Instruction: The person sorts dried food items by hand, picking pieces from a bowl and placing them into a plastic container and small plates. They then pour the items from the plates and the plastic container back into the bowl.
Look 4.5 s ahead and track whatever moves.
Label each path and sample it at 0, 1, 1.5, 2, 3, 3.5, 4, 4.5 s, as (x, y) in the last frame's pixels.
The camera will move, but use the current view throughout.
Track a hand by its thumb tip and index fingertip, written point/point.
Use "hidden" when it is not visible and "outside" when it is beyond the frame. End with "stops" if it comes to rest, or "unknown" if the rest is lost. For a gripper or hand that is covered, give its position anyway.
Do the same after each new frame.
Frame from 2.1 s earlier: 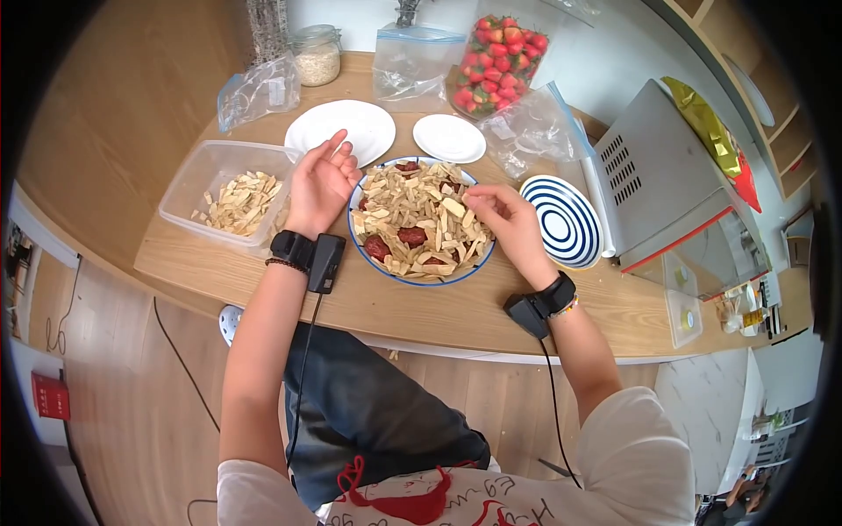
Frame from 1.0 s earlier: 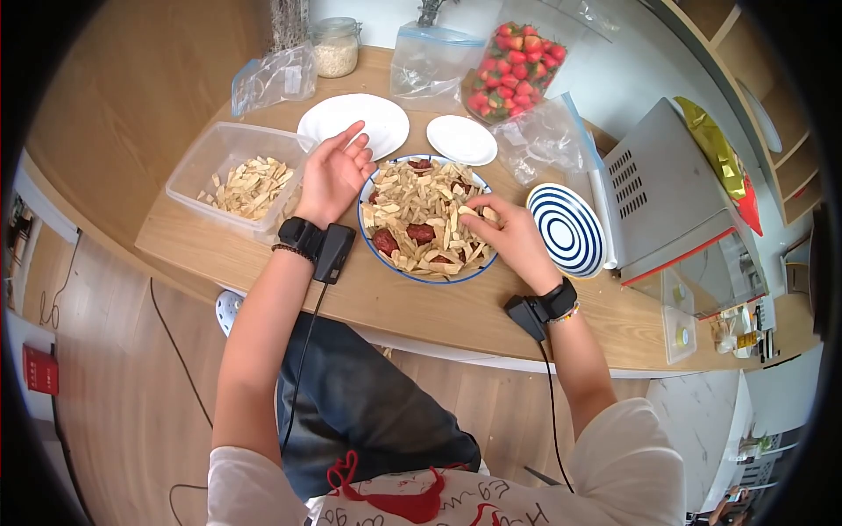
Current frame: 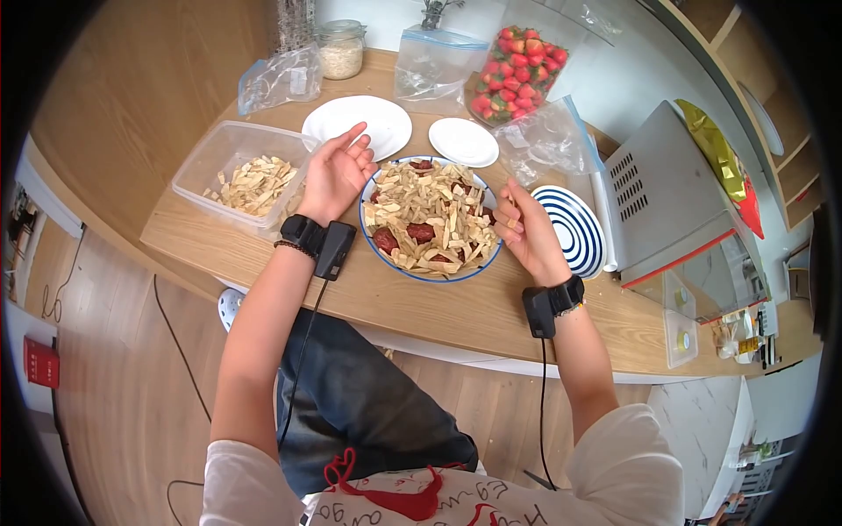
handful of pale dried slices: (514, 214) (496, 212) (473, 223) (482, 221) (515, 210) (469, 235) (463, 235) (522, 205)
right hand: (513, 180)/(509, 200) (477, 212)/(474, 212) (448, 230)/(466, 225) (452, 219)/(464, 217) (516, 181)/(513, 196) (439, 245)/(451, 236) (441, 241)/(454, 228) (522, 180)/(520, 198)

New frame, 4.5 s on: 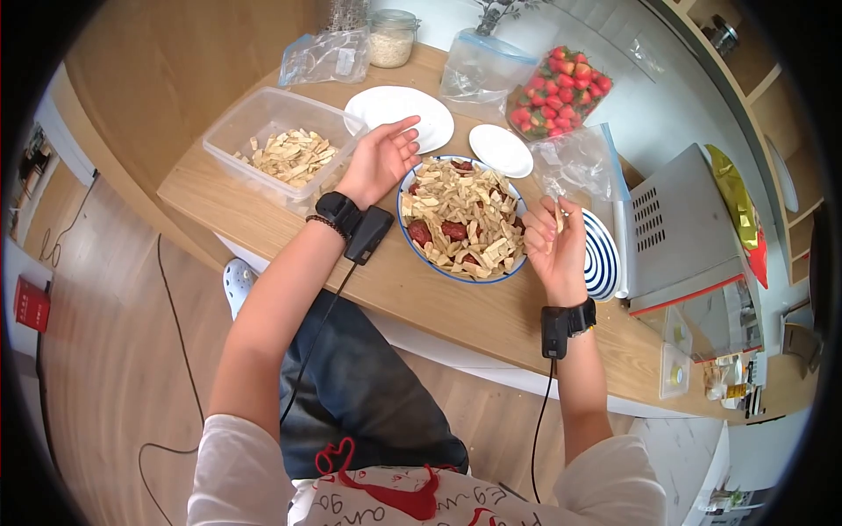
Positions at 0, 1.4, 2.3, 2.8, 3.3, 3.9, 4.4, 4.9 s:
handful of pale dried slices: (558, 221) (557, 219) (551, 231) (547, 237) hidden hidden (539, 224) (551, 225)
right hand: (561, 197)/(557, 214) (559, 194)/(554, 213) (492, 247)/(501, 254) (544, 207)/(535, 220) (481, 270)/(502, 256) (482, 264)/(493, 256) (539, 214)/(539, 230) (559, 200)/(548, 211)

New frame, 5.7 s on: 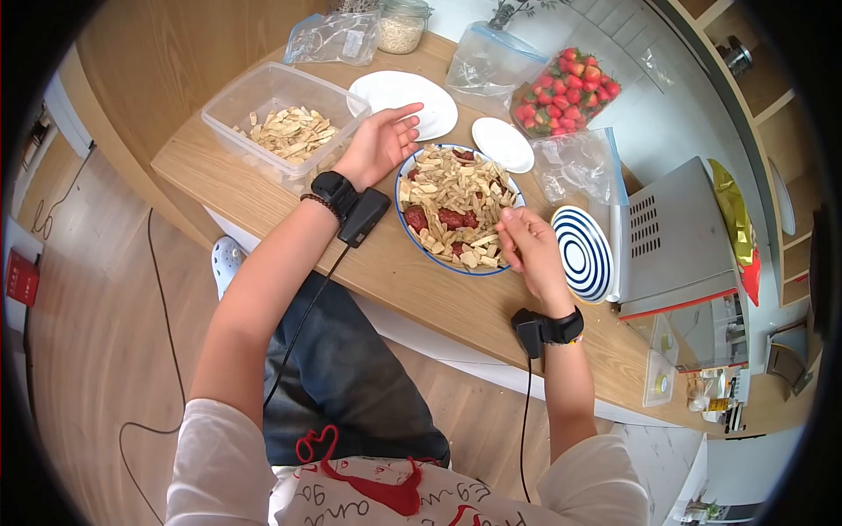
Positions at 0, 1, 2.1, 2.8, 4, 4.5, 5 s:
handful of pale dried slices: hidden hidden (559, 227) (548, 227) (334, 47) hidden hidden
right hand: (509, 213)/(499, 226) (471, 262)/(481, 248) (564, 201)/(553, 196) (556, 196)/(540, 207) (329, 19)/(316, 40) (376, 46)/(360, 68) (509, 298)/(515, 282)

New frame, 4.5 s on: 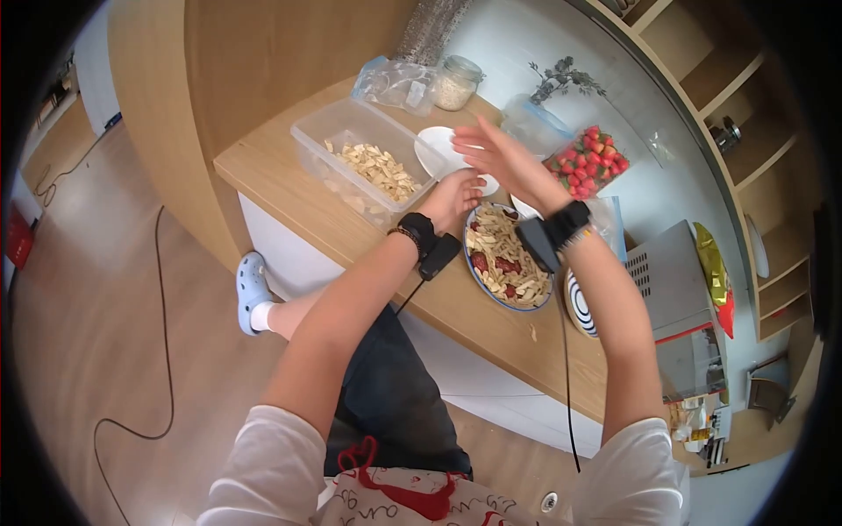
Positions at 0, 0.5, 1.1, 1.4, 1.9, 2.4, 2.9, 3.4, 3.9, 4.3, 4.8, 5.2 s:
single pale dried slice: (534, 334) (534, 334) (538, 310) hidden hidden hidden hidden hidden hidden hidden hidden hidden
small bunch of pale dried slices: hidden hidden hidden hidden hidden hidden (468, 235) (522, 224) (549, 250) (544, 245) (537, 238) (532, 232)
right hand: (484, 123)/(458, 133) (545, 328)/(548, 316) (544, 321)/(547, 317) (492, 177)/(488, 173) (512, 256)/(508, 241) (482, 243)/(478, 231) (471, 242)/(475, 231) (524, 230)/(522, 229) (549, 226)/(539, 236) (499, 251)/(501, 238) (505, 250)/(507, 243) (532, 229)/(526, 232)

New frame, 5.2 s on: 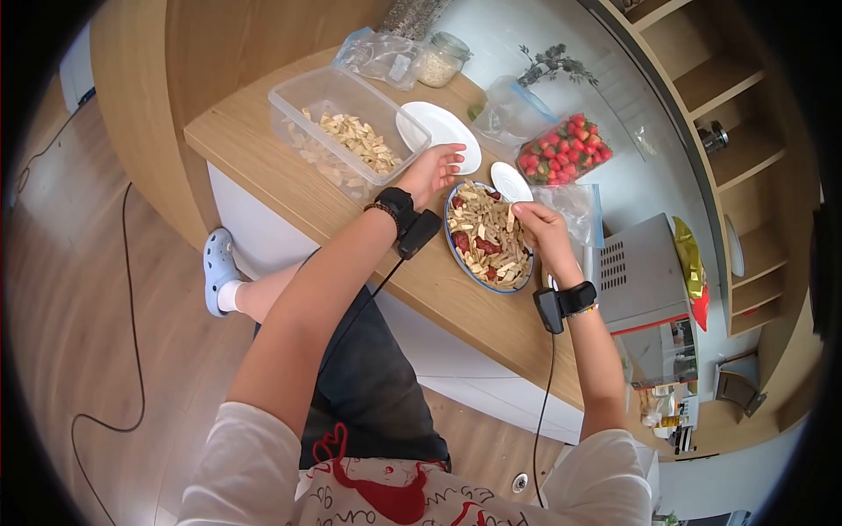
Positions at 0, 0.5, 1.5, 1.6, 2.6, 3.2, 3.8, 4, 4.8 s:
blue-rimmed bowl of dried slices and red dates: (489, 237) (489, 237) (489, 237) (489, 237) (489, 237) (489, 237) (497, 240) (502, 250) (526, 267)
small bunch of pale dried slices: (517, 214) (543, 224) hidden hidden hidden (556, 258) (567, 256) (573, 257) hidden
left hand: (454, 147)/(466, 148) (454, 148)/(465, 148) (485, 188)/(486, 177) (473, 199)/(485, 184) (502, 177)/(500, 170) (565, 248)/(571, 243) (502, 192)/(474, 181) (494, 190)/(474, 197) (460, 204)/(465, 187)
right hand: (517, 211)/(511, 214) (557, 204)/(542, 202) (566, 233)/(568, 251) (565, 234)/(564, 252) (568, 238)/(563, 246) (556, 238)/(551, 237) (571, 236)/(569, 239) (585, 242)/(575, 242) (581, 243)/(578, 252)

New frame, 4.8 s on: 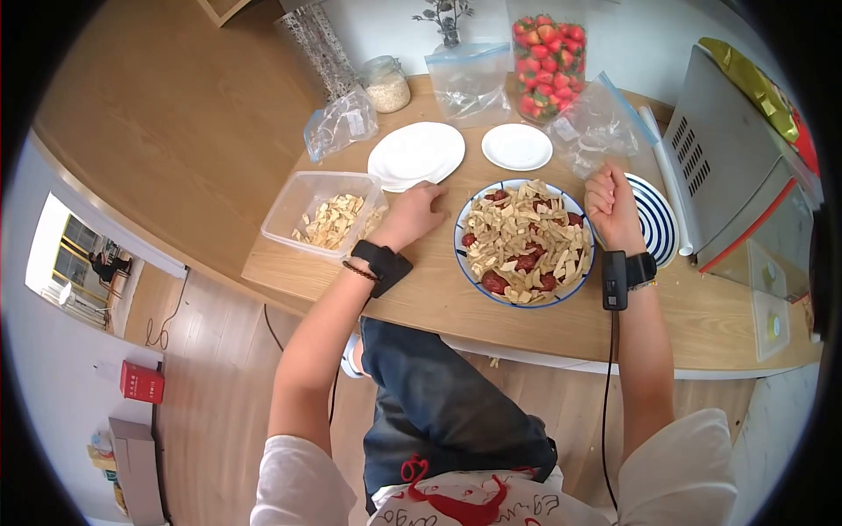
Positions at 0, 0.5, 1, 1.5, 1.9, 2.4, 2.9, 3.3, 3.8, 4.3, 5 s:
left hand: (445, 212)/(444, 191) (436, 209)/(437, 201) (437, 190)/(434, 191) (591, 163)/(593, 159) (462, 165)/(458, 163) (436, 213)/(439, 207) (449, 179)/(446, 181) (462, 205)/(466, 208) (462, 223)/(462, 226) (432, 200)/(433, 203) (455, 216)/(453, 211)
right hand: (609, 161)/(611, 175) (604, 162)/(605, 176) (602, 163)/(603, 175) (596, 160)/(587, 167) (601, 165)/(598, 170) (610, 169)/(610, 179) (610, 170)/(606, 182) (611, 169)/(606, 181) (610, 169)/(606, 179) (608, 170)/(604, 181) (601, 170)/(594, 184)

